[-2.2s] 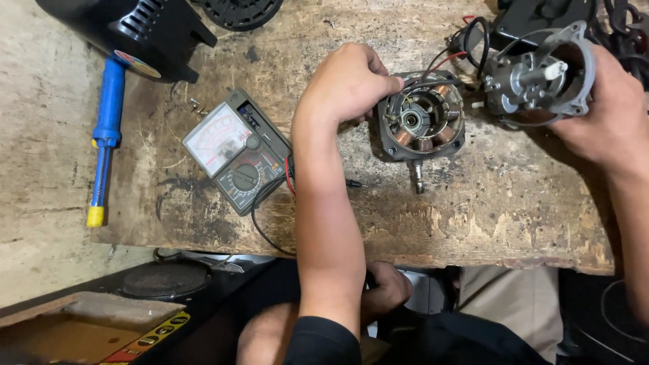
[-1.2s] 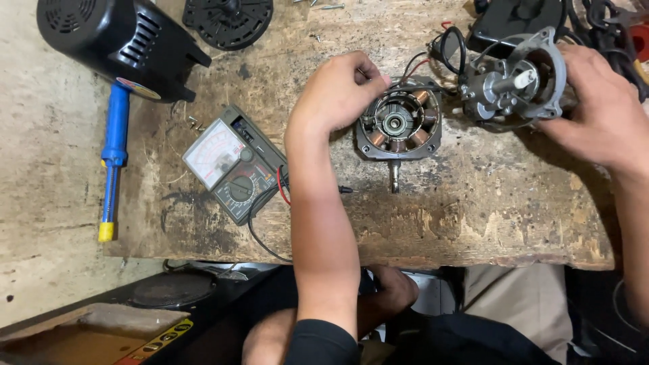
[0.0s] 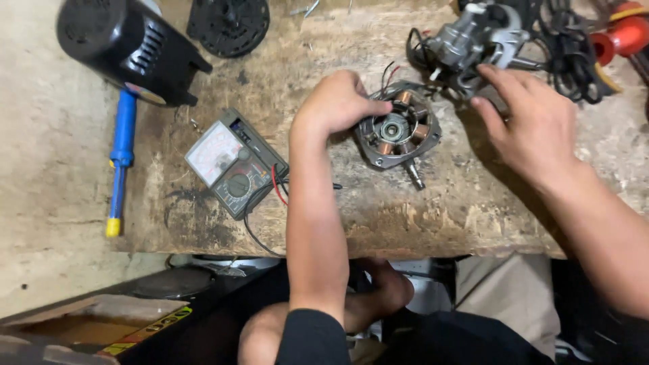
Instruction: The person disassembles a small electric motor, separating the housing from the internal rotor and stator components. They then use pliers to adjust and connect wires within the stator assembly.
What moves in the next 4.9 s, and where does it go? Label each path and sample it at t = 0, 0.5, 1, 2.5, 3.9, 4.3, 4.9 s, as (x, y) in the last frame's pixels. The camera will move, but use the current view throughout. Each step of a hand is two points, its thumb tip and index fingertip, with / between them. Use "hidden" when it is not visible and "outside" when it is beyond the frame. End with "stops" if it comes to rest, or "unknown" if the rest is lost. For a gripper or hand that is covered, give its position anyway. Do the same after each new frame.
motor stator with copper coils: (398, 126) (413, 147) (406, 141) (400, 138) (401, 138) (400, 140) (411, 139)
silver motor housing with rotor: (477, 43) (469, 55) (466, 48) stops
left hand: (394, 113)/(366, 106) (394, 132)/(372, 155) (389, 168)/(378, 143) (370, 151)/(377, 145) (373, 150)/(377, 142) (377, 161)/(381, 137) (409, 183)/(387, 138)
right hand: (475, 101)/(483, 70) (472, 108)/(478, 72) (408, 179)/(407, 161) (410, 170)/(415, 162) (407, 169)/(394, 166) (409, 160)/(403, 151) (448, 118)/(465, 91)

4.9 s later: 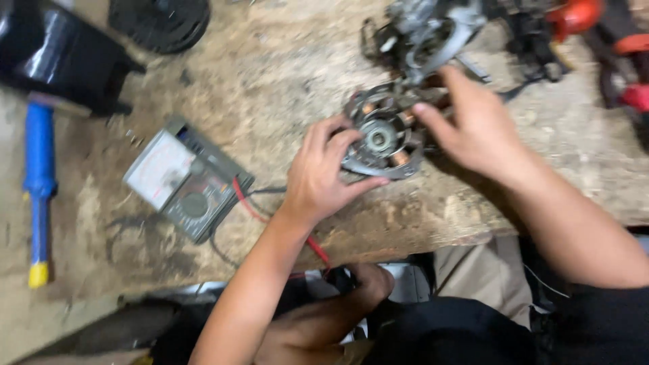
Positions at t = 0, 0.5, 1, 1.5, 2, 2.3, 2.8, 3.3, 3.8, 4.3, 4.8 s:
motor stator with copper coils: (383, 132) (405, 132) (413, 136) (419, 142) (434, 119) (439, 124) (426, 127) (418, 123) (423, 129) (425, 122) (427, 124)
yellow-handled pliers: hidden (541, 15) (541, 15) (541, 15) (541, 15) (541, 15) (541, 15) (576, 15) (567, 91) (468, 183) (477, 183)
left hand: (387, 180)/(358, 133) (414, 177)/(384, 139) (424, 184)/(393, 145) (422, 193)/(364, 153) (447, 202)/(379, 126) (468, 184)/(389, 91) (406, 146)/(417, 119) (405, 145)/(417, 119) (400, 134)/(415, 121) (404, 148)/(417, 138) (421, 162)/(416, 144)
right hand: (419, 106)/(433, 76) (441, 55)/(429, 42) (424, 83)/(423, 65) (445, 108)/(441, 100) (462, 85)/(450, 79) (492, 72)/(475, 66) (584, 32)/(596, 1) (621, 20)/(614, 36) outside/(618, 72) (470, 181)/(454, 202) (464, 173)/(464, 200)

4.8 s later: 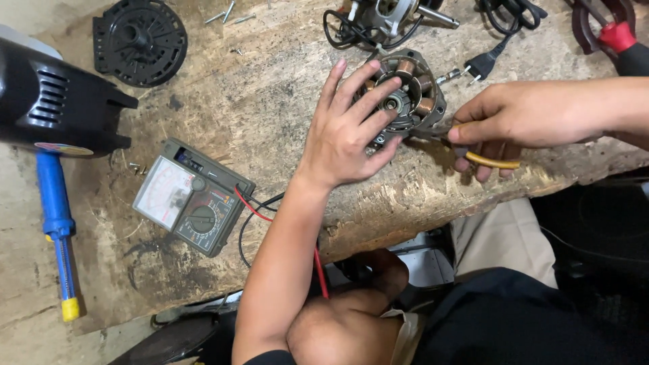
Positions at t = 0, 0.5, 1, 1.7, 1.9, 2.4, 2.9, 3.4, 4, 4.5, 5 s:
yellow-handled pliers: (467, 145) (466, 142) (465, 132) (450, 138) (464, 132) (459, 105) (470, 138) (449, 152) (456, 144) (462, 143) (421, 116)
left hand: (404, 133)/(397, 116) (400, 132)/(392, 116) (403, 129)/(393, 117) (396, 122)/(397, 116) stops
right hand: (448, 136)/(454, 163) (446, 131)/(454, 161) (443, 122)/(460, 149) (440, 135)/(457, 159) (444, 128)/(459, 149) (427, 94)/(470, 108) (463, 157)/(483, 169) (449, 148)/(463, 169) (447, 137)/(474, 160) (445, 134)/(467, 160) (428, 115)/(479, 129)

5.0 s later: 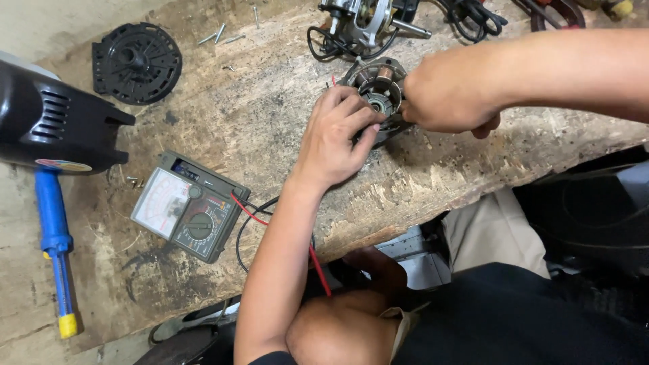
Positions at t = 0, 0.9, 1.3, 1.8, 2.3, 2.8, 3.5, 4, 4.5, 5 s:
yellow-handled pliers: (400, 120) (409, 127) (415, 136) (452, 110) (435, 110) (407, 115) (406, 113) (436, 95) (432, 130) (433, 128)
left hand: (376, 127)/(381, 120) (389, 134)/(386, 122) (387, 135)/(384, 123) (381, 133)/(383, 119) (377, 131)/(380, 118) (362, 124)/(372, 98) (380, 126)/(372, 115) (375, 124)/(374, 114) stops
right hand: (402, 117)/(450, 126) (425, 134)/(445, 136) (433, 141)/(441, 140) (439, 120)/(457, 100) (418, 134)/(432, 124) (397, 129)/(395, 115) (396, 124)/(401, 118) (428, 112)/(430, 101) (437, 130)/(436, 148) (438, 129)/(439, 144)

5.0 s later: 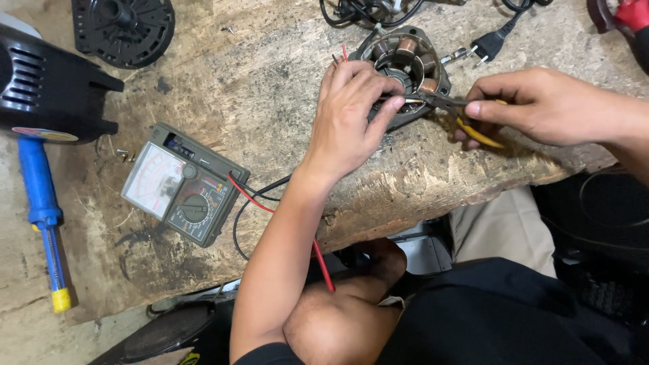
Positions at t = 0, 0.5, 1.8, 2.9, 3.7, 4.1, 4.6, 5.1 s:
yellow-handled pliers: (462, 112) (453, 103) (484, 92) (506, 40) stops
left hand: (401, 102)/(397, 93) (405, 107)/(401, 93) (406, 104)/(405, 86) (385, 110)/(396, 85) (376, 109)/(391, 71) (360, 91)/(373, 51) (400, 96)/(408, 89) (399, 98)/(405, 93)
right hand: (468, 113)/(466, 130) (464, 110)/(489, 125) (462, 83)/(494, 105) (411, 101)/(414, 77) (418, 100)/(428, 70) (420, 99)/(429, 68) (420, 98)/(430, 68) (417, 98)/(431, 57)

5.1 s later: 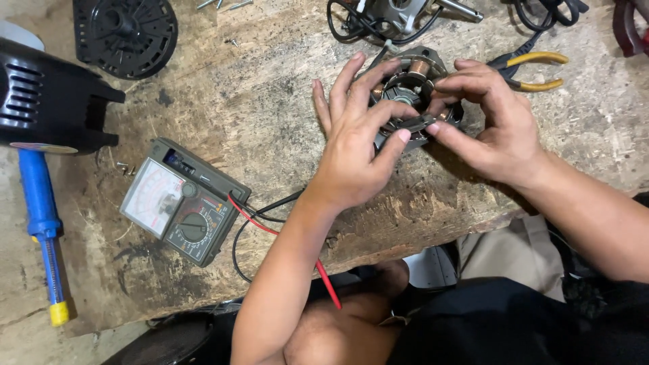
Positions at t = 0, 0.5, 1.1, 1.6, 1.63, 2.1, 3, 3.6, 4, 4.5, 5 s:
left hand: (408, 131)/(414, 122) (407, 129)/(414, 120) (396, 126)/(396, 120) (399, 124)/(397, 122) (399, 124)/(397, 121) (343, 100)/(350, 77) (349, 94)/(333, 75) (354, 97)/(337, 72) (384, 107)/(365, 69) (378, 113)/(381, 74) (359, 95)/(353, 76)
right hand: (427, 127)/(443, 86) (425, 135)/(438, 108) (425, 128)/(441, 112) (427, 125)/(443, 111) (428, 124)/(442, 110) (429, 125)/(441, 111) (427, 127)/(442, 112) (427, 129)/(441, 111) stops

